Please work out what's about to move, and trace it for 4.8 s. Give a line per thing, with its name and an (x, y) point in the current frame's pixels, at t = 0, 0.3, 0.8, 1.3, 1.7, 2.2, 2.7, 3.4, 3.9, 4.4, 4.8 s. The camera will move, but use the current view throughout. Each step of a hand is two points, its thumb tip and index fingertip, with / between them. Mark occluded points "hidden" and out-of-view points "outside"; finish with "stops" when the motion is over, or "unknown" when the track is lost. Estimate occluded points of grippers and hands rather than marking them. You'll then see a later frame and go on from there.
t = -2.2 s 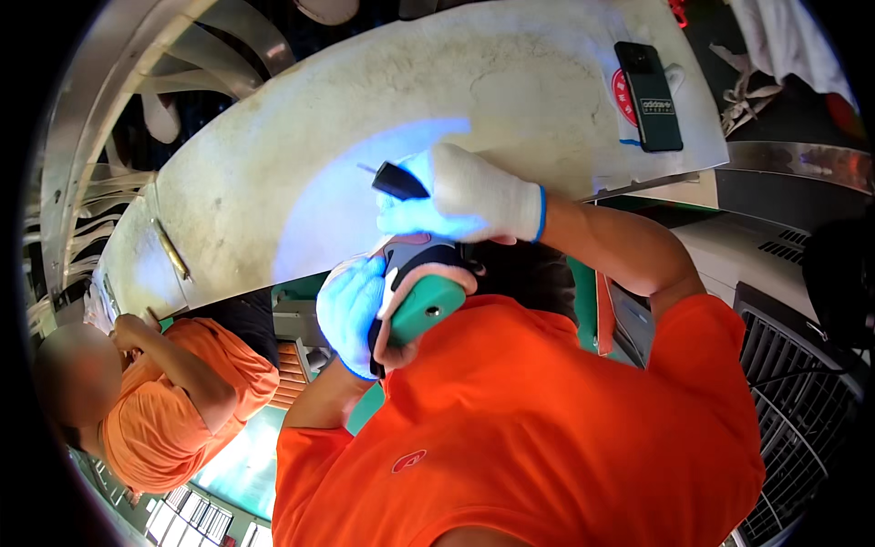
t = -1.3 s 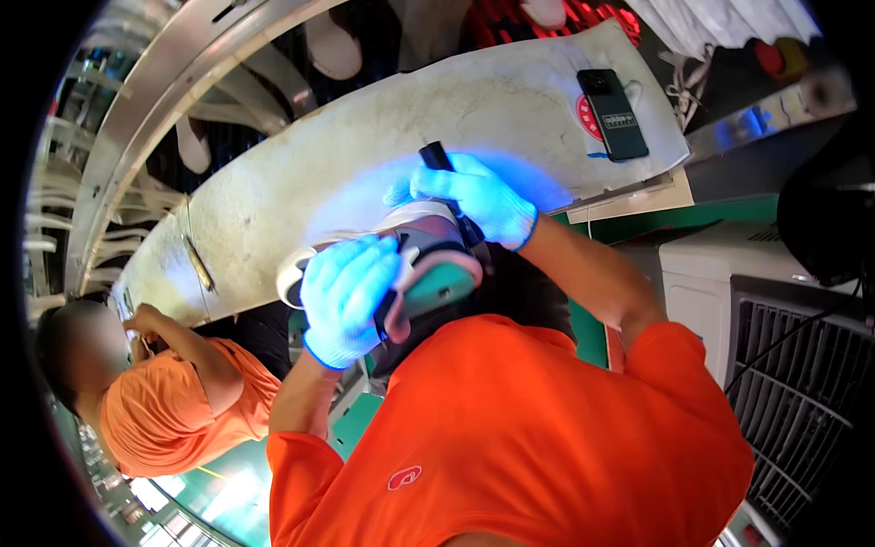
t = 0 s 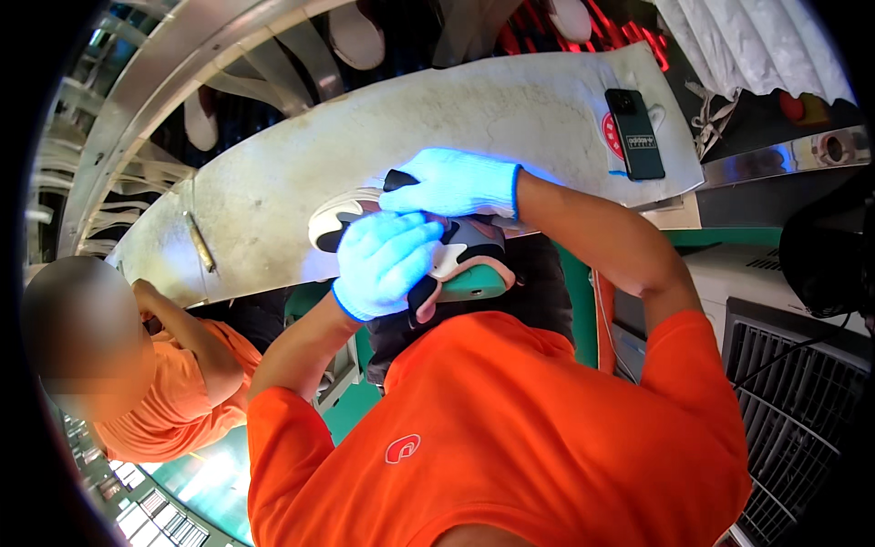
black, white and mauve sneaker with sole on a green last: (431, 249) (418, 232) (415, 201) (428, 247) (401, 216) (376, 148) (383, 141) (385, 164) (409, 87) outside hidden
black-handled scraper knife: (424, 191) (495, 105) (511, 136) (511, 136) (511, 136) (507, 128) (479, 168) (512, 150) (518, 157) (525, 165) (525, 165)
left hand: (435, 268)/(432, 244) (434, 259)/(437, 238) (361, 228)/(323, 168) (384, 260)/(354, 207) (305, 219)/(311, 197) (348, 184)/(314, 152) (371, 189)/(341, 145) (376, 212)/(329, 167) (331, 216)/(262, 191) (322, 201)/(300, 190) (319, 193)/(303, 188)
right hand: (390, 205)/(404, 208) (453, 108)/(474, 110) (464, 248)/(464, 169) (481, 256)/(474, 198) (450, 229)/(455, 144) (490, 138)/(516, 97) (467, 177)/(477, 168) (486, 161)/(505, 123) (507, 104)/(494, 85) unknown

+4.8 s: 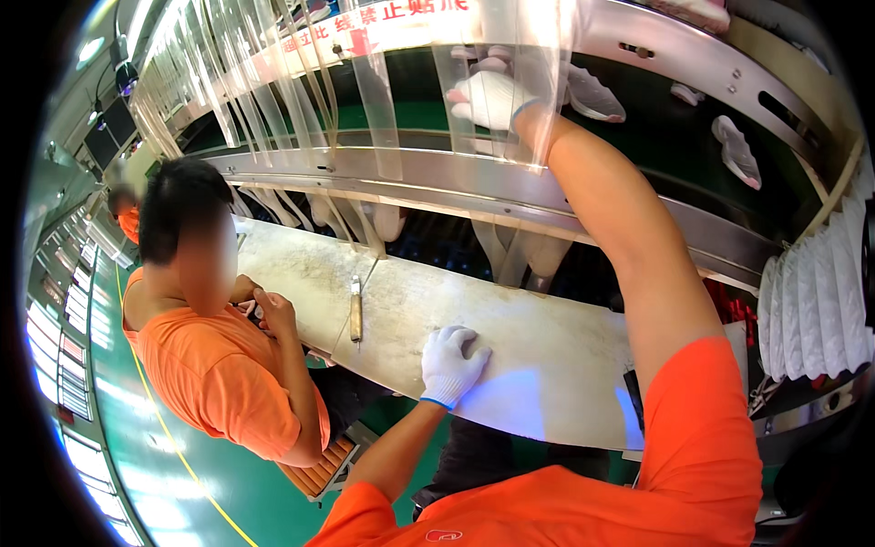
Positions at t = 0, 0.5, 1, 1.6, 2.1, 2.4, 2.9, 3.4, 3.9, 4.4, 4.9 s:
black and mauve sneaker upper on a green last: hidden hidden hidden hidden (432, 238) (485, 311) (518, 383) (532, 388) (512, 390) (517, 399) (573, 401)
white shoe sole with pink tread: (472, 98) (567, 95) (544, 114) (513, 114) (511, 107) (543, 113) (594, 384) (593, 402) (591, 403) (590, 404) (627, 476)
left hand: (484, 351)/(472, 337) (367, 239)/(357, 239) (316, 220)/(307, 221) (326, 208)/(320, 211) (428, 228)/(432, 234) (465, 337)/(458, 328) (499, 440)/(517, 429) (523, 459)/(541, 450) (515, 455)/(526, 454) (516, 457)/(533, 458) (561, 431)/(575, 385)
right hand: (455, 110)/(457, 99) (554, 107)/(559, 103) (557, 133)/(548, 115) (514, 129)/(507, 113) (512, 123)/(508, 112) (542, 124)/(539, 115) (594, 428)/(602, 412) (581, 454)/(596, 436) (572, 456)/(600, 436) (579, 450)/(600, 436) (612, 479)/(627, 459)

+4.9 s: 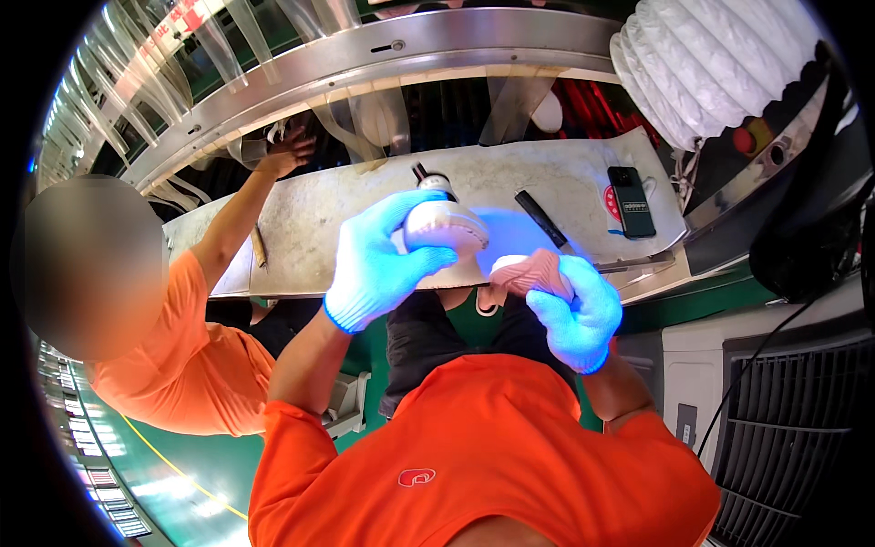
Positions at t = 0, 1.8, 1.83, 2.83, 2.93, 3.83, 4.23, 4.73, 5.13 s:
black and mauve sneaker upper on a green last: (440, 219) (463, 255) (463, 255) (461, 249) (459, 251) (465, 244) (454, 242) (454, 258) (450, 248)
white shoe sole with pink tread: (530, 275) (483, 315) (483, 315) (465, 320) (458, 323) (447, 303) (425, 297) (433, 305) (427, 293)
left hand: (445, 256)/(434, 201) (487, 316)/(464, 324) (487, 316)/(463, 324) (433, 328)/(447, 290) (421, 324)/(440, 296) (448, 330)/(441, 284) (434, 313)/(417, 278) (427, 307)/(410, 269) (416, 305)/(403, 268)
right hand: (525, 292)/(529, 261) (482, 317)/(494, 306) (481, 317)/(493, 307) (449, 326)/(480, 254) (441, 335)/(464, 262) (433, 323)/(457, 253) (409, 317)/(436, 252) (429, 338)/(462, 277) (427, 320)/(455, 262)

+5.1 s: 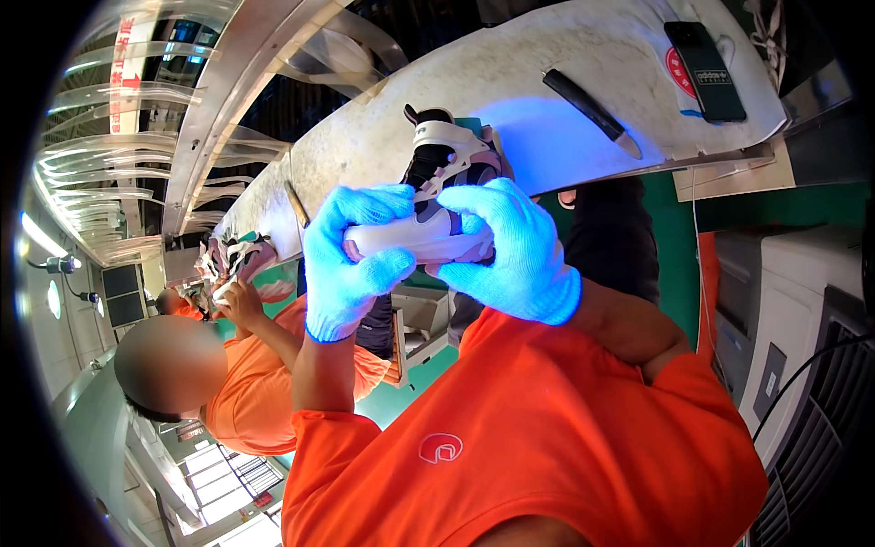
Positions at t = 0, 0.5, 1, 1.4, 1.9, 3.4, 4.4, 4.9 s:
black and mauve sneaker upper on a green last: (444, 178) (428, 146) (437, 155) (432, 155) (419, 155) (446, 164) stops
white shoe sole with pink tread: (424, 242) (395, 194) (411, 205) (404, 204) (406, 209) (426, 208) stops
left hand: (408, 262)/(388, 219) (416, 216)/(384, 172) (402, 219)/(370, 174) (390, 229)/(361, 183) (400, 194)/(393, 181) (402, 236)/(400, 167) (408, 231)/(400, 165) (405, 239)/(399, 173)
right hand: (440, 267)/(447, 199) (400, 224)/(415, 150) (436, 235)/(463, 195) (431, 227)/(451, 166) (409, 221)/(417, 153) (456, 230)/(482, 191) (459, 253)/(482, 209) (459, 231)/(483, 194)

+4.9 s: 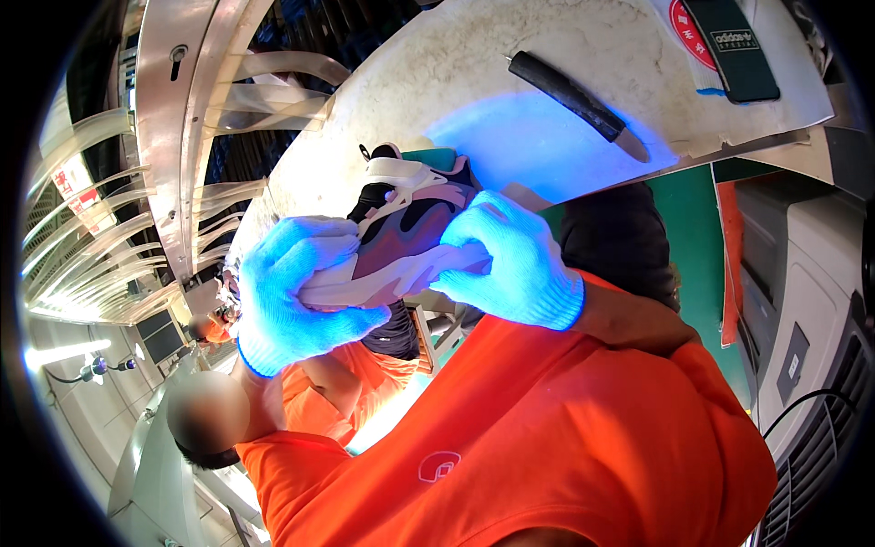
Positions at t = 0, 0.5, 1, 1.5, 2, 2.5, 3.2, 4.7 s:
black and mauve sneaker upper on a green last: (403, 212) (394, 221) (390, 219) (401, 207) (413, 196) (443, 158) (393, 287) (443, 277)
white shoe sole with pink tread: (396, 278) (399, 275) (403, 268) (402, 269) (404, 256) (476, 223) (417, 366) (499, 390)
left hand: (381, 314)/(353, 249) (372, 296)/(356, 214) (389, 293)/(373, 208) (409, 266)/(369, 209) (287, 287)/(360, 204) (478, 290)/(454, 240) (459, 375)/(418, 346) (515, 370)/(477, 338)
right hand: (441, 277)/(457, 238) (426, 275)/(433, 228) (421, 273)/(432, 224) (416, 268)/(429, 215) (481, 270)/(490, 191) (518, 264)/(528, 193) (392, 395)/(374, 341) (485, 406)/(454, 370)

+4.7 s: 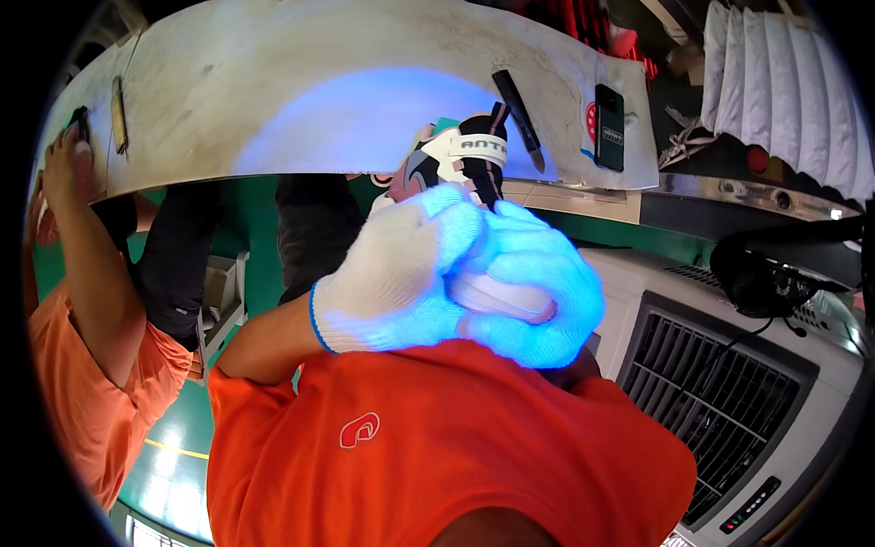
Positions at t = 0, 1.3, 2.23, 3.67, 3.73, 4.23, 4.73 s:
black and mauve sneaker upper on a green last: (458, 178) (399, 100) (388, 105) (483, 64) (492, 69) (506, 129) (513, 145)
white shoe sole with pink tread: (499, 297) (428, 169) (401, 160) (532, 90) (542, 92) (561, 145) (571, 168)
left hand: (471, 297)/(469, 248) (420, 188)/(424, 129) (370, 178)/(373, 114) (480, 108)/(470, 24) (477, 111)/(472, 24) (471, 174)/(484, 78) (457, 186)/(510, 82)
right hand: (472, 325)/(491, 260) (410, 189)/(428, 122) (416, 181)/(429, 119) (584, 121)/(531, 35) (591, 135)/(547, 26) (587, 262)/(588, 68) (573, 263)/(573, 100)

